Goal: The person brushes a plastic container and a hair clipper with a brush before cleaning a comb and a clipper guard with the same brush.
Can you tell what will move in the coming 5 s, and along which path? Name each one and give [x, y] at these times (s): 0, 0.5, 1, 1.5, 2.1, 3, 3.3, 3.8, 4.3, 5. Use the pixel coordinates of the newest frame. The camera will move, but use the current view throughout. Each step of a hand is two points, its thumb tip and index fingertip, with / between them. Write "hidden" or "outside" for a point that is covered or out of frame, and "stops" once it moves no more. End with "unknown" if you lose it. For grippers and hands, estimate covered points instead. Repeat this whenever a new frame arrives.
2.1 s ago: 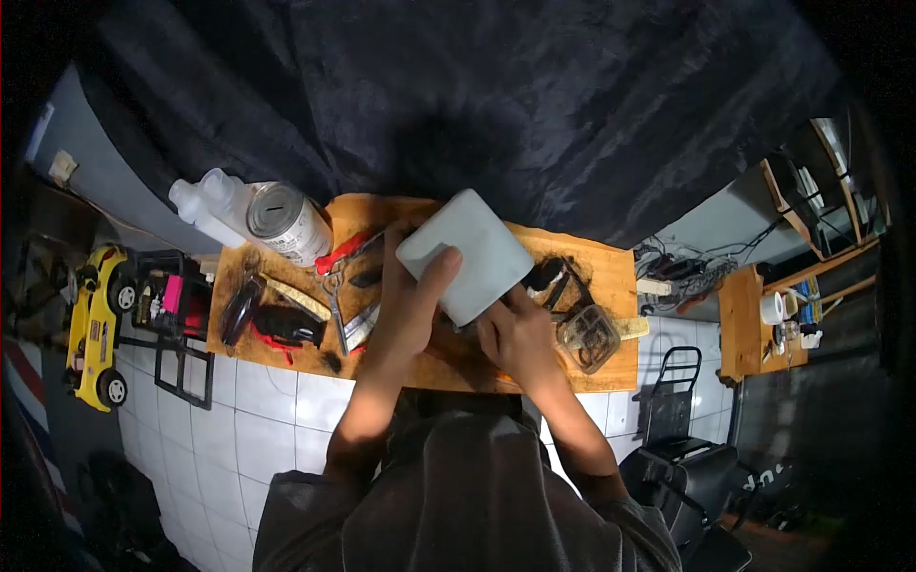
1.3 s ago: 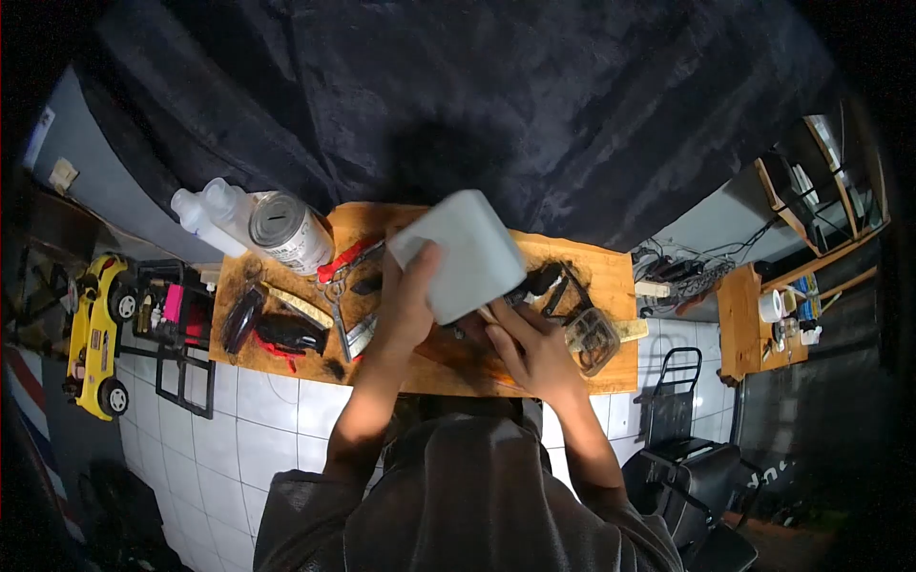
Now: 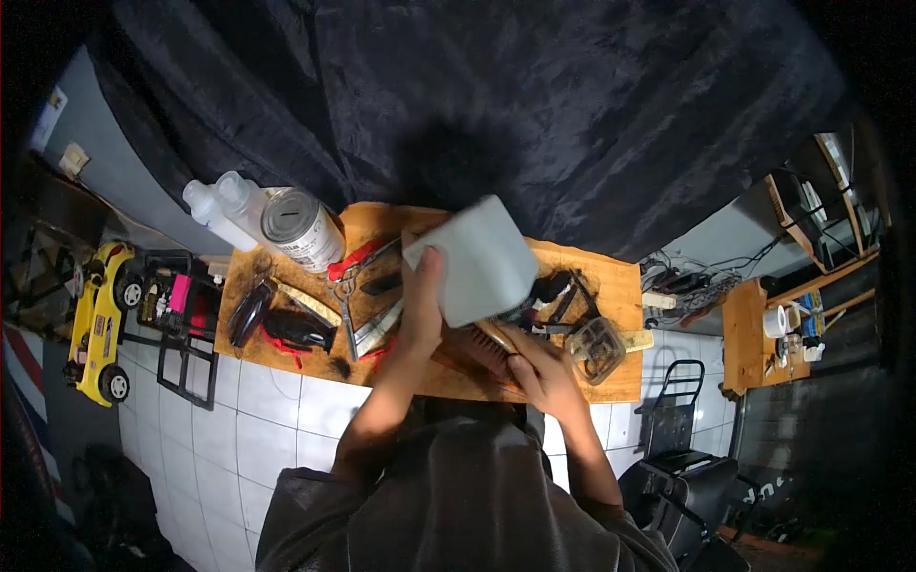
white square plastic container: [474, 262] [509, 271] [512, 289] [461, 263] [492, 279] [506, 282] [517, 291] [527, 303] [475, 272] [494, 282]
wooden brush with brown bristles: [491, 343] [498, 344] [504, 357] [507, 335] [512, 349] [520, 344] [516, 344] [509, 345] [502, 345] [516, 348]
left hand: [429, 248]/[438, 230] [440, 265]/[443, 228] [490, 295]/[467, 248] [412, 266]/[428, 239] [452, 294]/[440, 237] [486, 287]/[469, 246] [520, 293]/[476, 243] [519, 306]/[490, 258] [438, 260]/[433, 234] [416, 279]/[454, 248]
right hand: [514, 357]/[506, 328] [506, 328]/[500, 313] [513, 327]/[512, 319] [527, 347]/[520, 319] [528, 351]/[519, 325] [527, 343]/[529, 322] [513, 330]/[511, 312] [531, 341]/[530, 319] [521, 359]/[515, 330] [525, 340]/[524, 313]

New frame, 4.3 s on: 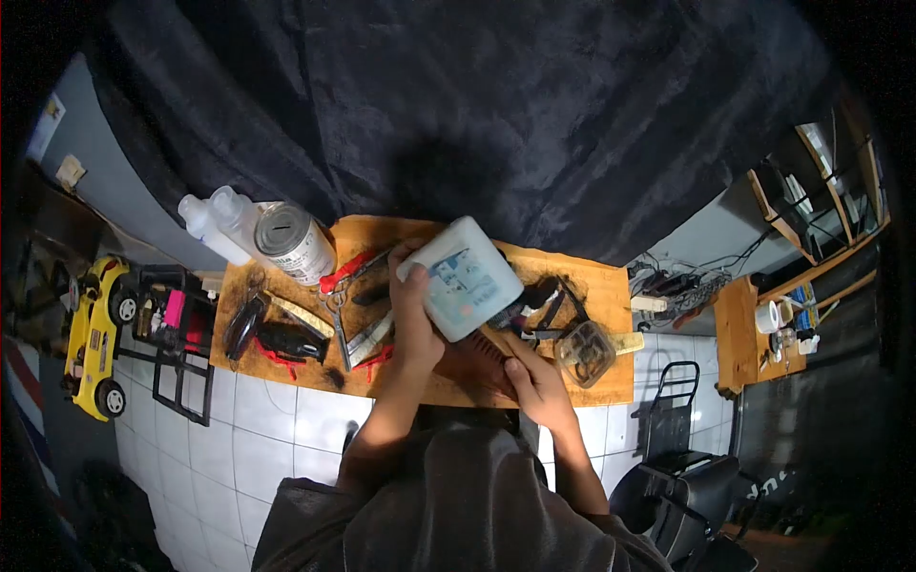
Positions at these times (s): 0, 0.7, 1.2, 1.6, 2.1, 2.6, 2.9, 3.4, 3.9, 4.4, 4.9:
white square plastic container: [461, 279] [480, 289] [494, 294] [503, 300] [463, 275] [466, 314] [468, 341] [429, 321] [451, 343] [465, 353] [486, 348]
wooden brush with brown bristles: [491, 350] [505, 353] [490, 361] [491, 366] [516, 357] [557, 309] [537, 316] [522, 362] [545, 308] [521, 316] [559, 308]
left hand: [425, 268]/[420, 244] [405, 288]/[441, 257] [475, 290]/[448, 256] [475, 298]/[465, 265] [419, 281]/[422, 248] [416, 287]/[451, 283] [458, 348]/[445, 321] [397, 333]/[399, 314] [425, 347]/[430, 317] [438, 351]/[457, 307] [453, 342]/[479, 299]
right hand: [509, 363]/[503, 336] [513, 345]/[511, 318] [498, 347]/[493, 337] [501, 342]/[494, 334] [528, 335]/[495, 353] [533, 349]/[556, 301] [538, 339]/[538, 312] [529, 397]/[543, 357] [542, 351]/[567, 311] [530, 369]/[546, 324] [527, 366]/[559, 327]

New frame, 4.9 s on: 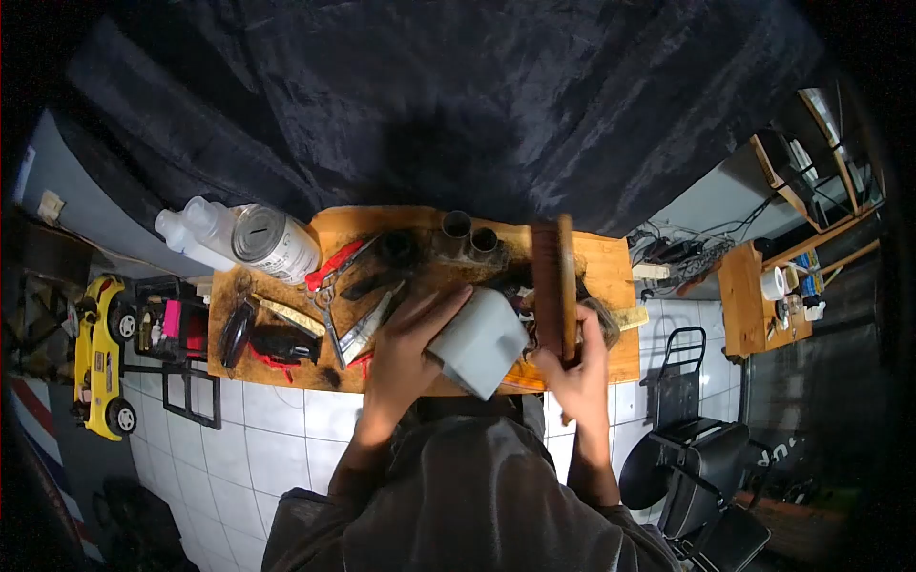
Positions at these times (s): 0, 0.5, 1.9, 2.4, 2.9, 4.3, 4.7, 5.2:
white square plastic container: [478, 340] [516, 300] [472, 317] [469, 291] [477, 313] [471, 312] [489, 302] [476, 308]
wooden brush with brown bristles: [555, 290] [590, 315] [557, 290] [562, 289] [551, 289] [505, 305] [477, 353] [480, 357]
left hand: [443, 335]/[466, 289] [456, 339]/[453, 321] [417, 309]/[449, 292] [451, 326]/[445, 273] [431, 314]/[458, 293] [423, 308]/[449, 284] [434, 323]/[452, 293] [437, 331]/[461, 314]
right hand: [523, 355]/[556, 311] [511, 360]/[561, 318] [555, 337]/[582, 299] [557, 337]/[586, 301] [554, 336]/[580, 304] [522, 359]/[542, 319] [504, 396]/[518, 351] [511, 396]/[523, 355]

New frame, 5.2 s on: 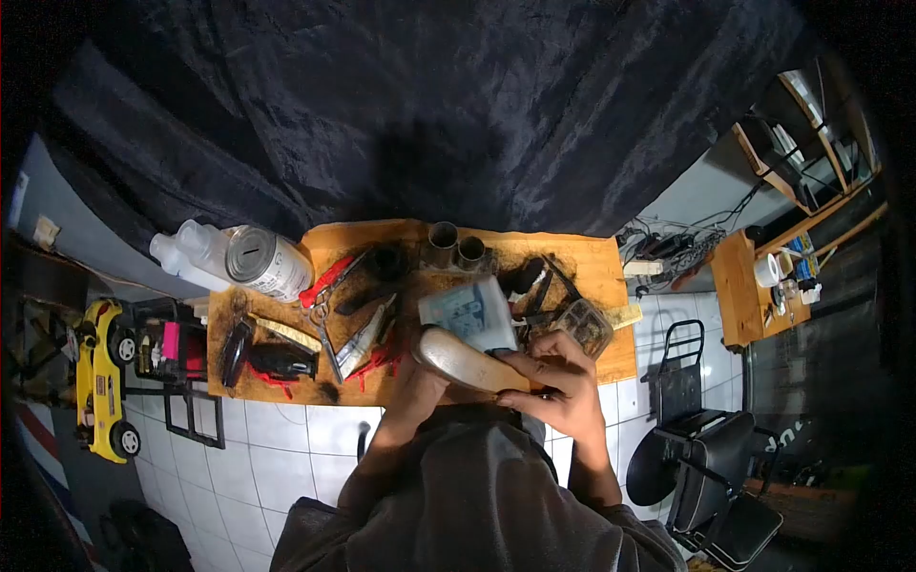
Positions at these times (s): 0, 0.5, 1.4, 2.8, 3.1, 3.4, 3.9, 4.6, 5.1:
white square plastic container: [467, 316] [494, 311] [440, 346] [395, 336] [428, 317] [446, 329] [471, 314] [473, 316] [442, 333]
wooden brush with brown bristles: [472, 365] [484, 345] [543, 293] [490, 297] [494, 341] [557, 278] [557, 290] [487, 413] [526, 310]
left hand: [429, 342]/[452, 323] [475, 371]/[472, 333] [394, 329]/[404, 305] [349, 310]/[391, 290] [393, 319]/[398, 295] [396, 318]/[404, 294] [417, 320]/[429, 296] [440, 339]/[459, 316] [397, 327]/[428, 306]
right hand: [505, 401]/[514, 360] [520, 386]/[530, 346] [540, 344]/[560, 311] [508, 347]/[508, 324] [504, 392]/[519, 344] [550, 332]/[574, 298] [551, 337]/[581, 301] [519, 424]/[534, 374] [546, 344]/[537, 319]

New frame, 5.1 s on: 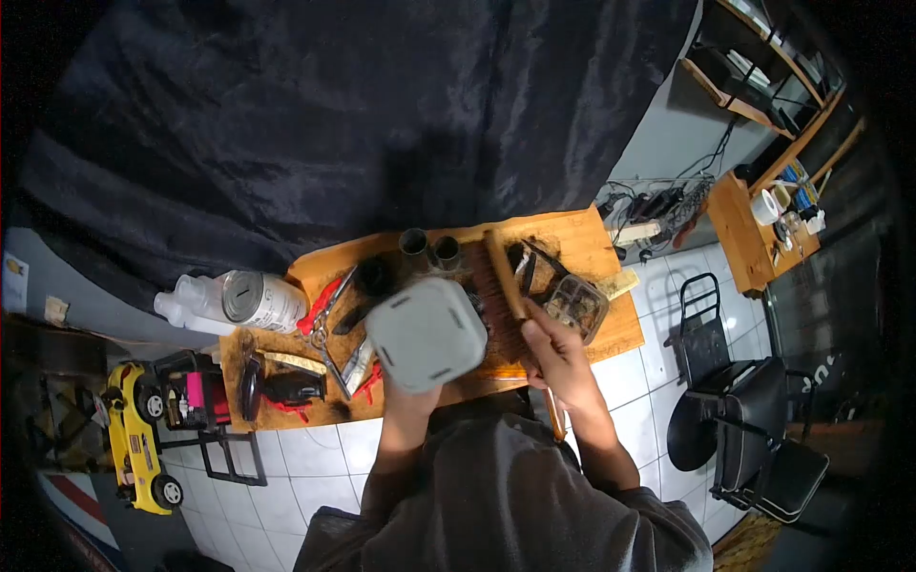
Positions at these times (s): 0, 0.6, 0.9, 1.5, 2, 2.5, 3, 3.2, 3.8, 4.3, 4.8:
white square plastic container: [426, 335] [463, 317] [456, 329] [435, 338] [444, 321] [450, 319] [557, 260] [595, 244] [593, 227] [596, 218] [591, 223]
wooden brush with brown bristles: [502, 297] [469, 322] [524, 268] [526, 275] [541, 271] [536, 279] [649, 266] [672, 249] [657, 218] [677, 238] [622, 289]
left hand: [382, 337]/[408, 312] [466, 371]/[457, 363] [453, 383]/[449, 382] [434, 384]/[430, 380] [444, 365]/[431, 332] [430, 337]/[412, 303] [571, 308]/[588, 292] [611, 280]/[624, 269] [604, 250]/[612, 239] [606, 246]/[611, 234] [572, 245]/[574, 237]
right hand: [527, 328]/[516, 304] [517, 362]/[510, 321] [543, 303]/[549, 273] [551, 323]/[557, 281] [543, 324]/[559, 279] [547, 323]/[560, 296] [601, 294]/[620, 271] [632, 264]/[635, 259] [629, 239]/[636, 234] [644, 253]/[656, 263] [597, 325]/[630, 316]

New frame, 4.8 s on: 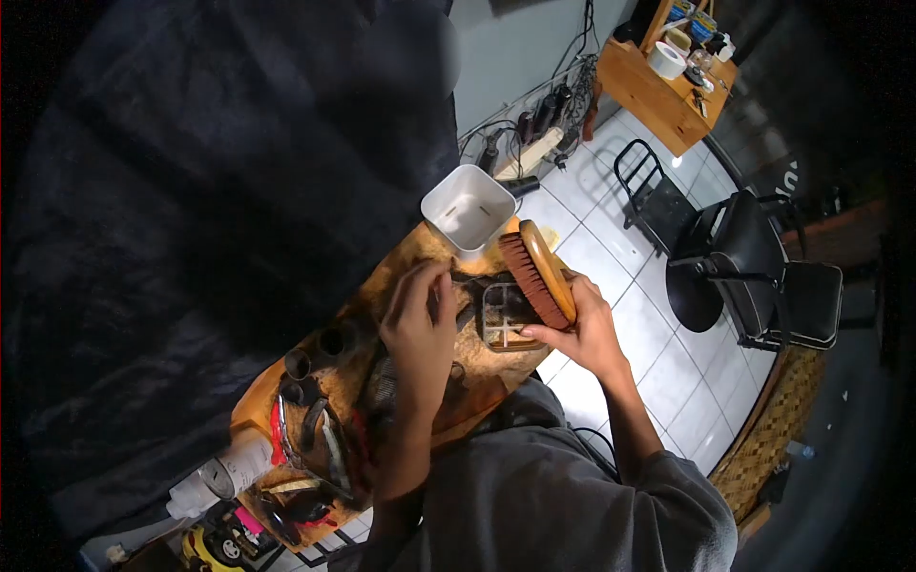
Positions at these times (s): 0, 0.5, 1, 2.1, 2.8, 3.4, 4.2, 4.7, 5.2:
wooden brush with brown bristles: [538, 275] [528, 288] [505, 313] [410, 433] [433, 356] [414, 373] [399, 376] [386, 398] [396, 417]
translucent grid divider lid: [511, 316] [508, 323] [461, 365] [386, 448] [385, 446] [397, 443] [381, 442] [363, 464] [356, 452]
left hand: [448, 278]/[444, 267] [487, 322]/[481, 303] [450, 406]/[398, 346] [429, 467]/[342, 427] [427, 454]/[335, 430] [431, 468]/[353, 423] [429, 469]/[334, 428] [411, 476]/[317, 440] [397, 482]/[317, 413]
right hand: [526, 336]/[562, 298] [523, 367]/[549, 297] [490, 413]/[513, 317] [454, 458]/[439, 419] [466, 389]/[470, 354] [446, 405]/[440, 373] [434, 408]/[432, 368] [420, 424]/[401, 374] [435, 437]/[400, 399]

